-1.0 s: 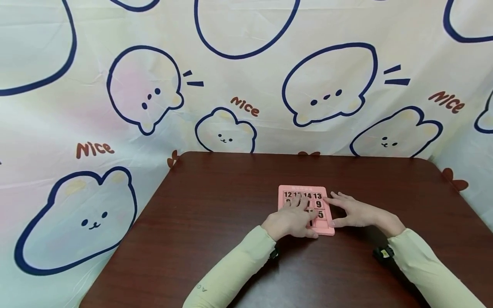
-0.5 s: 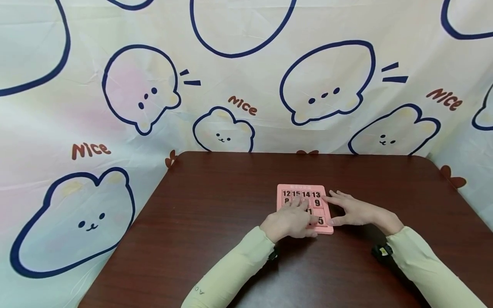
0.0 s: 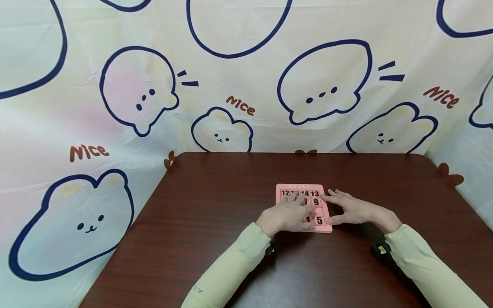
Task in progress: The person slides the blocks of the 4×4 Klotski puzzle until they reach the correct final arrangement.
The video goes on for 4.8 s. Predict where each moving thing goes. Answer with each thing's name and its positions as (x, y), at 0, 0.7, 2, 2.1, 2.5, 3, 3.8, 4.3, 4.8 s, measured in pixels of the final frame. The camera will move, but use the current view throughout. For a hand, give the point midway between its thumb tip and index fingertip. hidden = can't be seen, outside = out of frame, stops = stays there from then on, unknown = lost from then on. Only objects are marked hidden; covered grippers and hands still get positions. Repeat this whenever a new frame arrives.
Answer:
left hand: (311, 217) (311, 211) (311, 217) (311, 217) (310, 222) (311, 214) (311, 209) (313, 214) (309, 206)

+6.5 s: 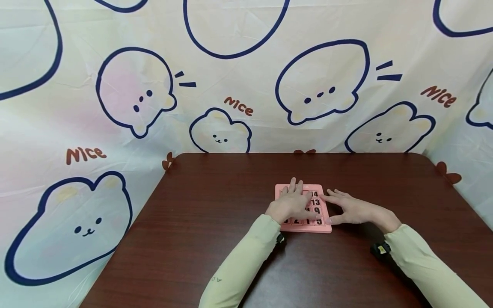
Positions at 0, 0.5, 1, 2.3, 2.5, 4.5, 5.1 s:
left hand: (312, 204) (298, 197) (290, 201) (303, 201) (295, 195) (281, 192) unknown

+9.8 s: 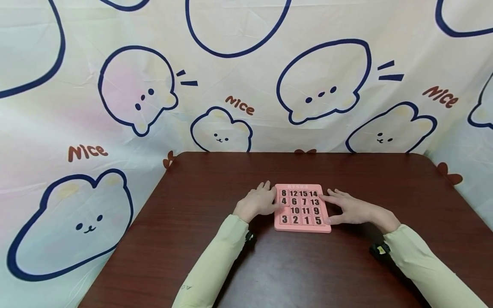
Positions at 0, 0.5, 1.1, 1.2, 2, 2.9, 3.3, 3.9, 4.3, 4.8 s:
pink number 2 tile: (295, 220) (295, 220) (295, 220) (295, 220) (295, 220) (295, 220) (295, 219) (287, 219) stops
left hand: (275, 196) (276, 207) (275, 203) (275, 203) (279, 208) (299, 232) (299, 236) (292, 237) (288, 237) (311, 234)

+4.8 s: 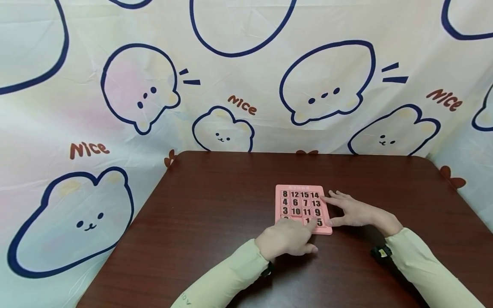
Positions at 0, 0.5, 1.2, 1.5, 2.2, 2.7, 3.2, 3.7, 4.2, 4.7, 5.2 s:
pink number 5 tile: (320, 222) (320, 222) (320, 222) (318, 222) (315, 221) (308, 220) hidden hidden hidden hidden hidden
pink number 1 tile: (307, 221) (304, 222) (296, 221) stops
left hand: (312, 236) (310, 239) (309, 241) (325, 239) (321, 246) (314, 247) (319, 227) (316, 230) (311, 237) (313, 225) (312, 228)

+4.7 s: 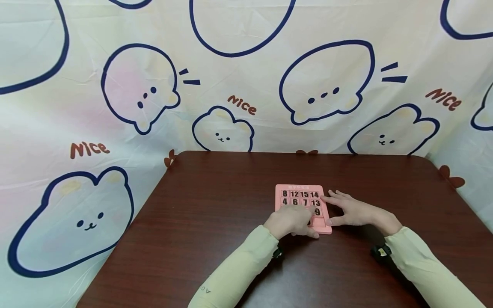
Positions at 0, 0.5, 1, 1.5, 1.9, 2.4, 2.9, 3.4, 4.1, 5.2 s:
left hand: (313, 224) (312, 228) (310, 242) (313, 215) (312, 210) (312, 215) (313, 224) (311, 233) (309, 193) unknown

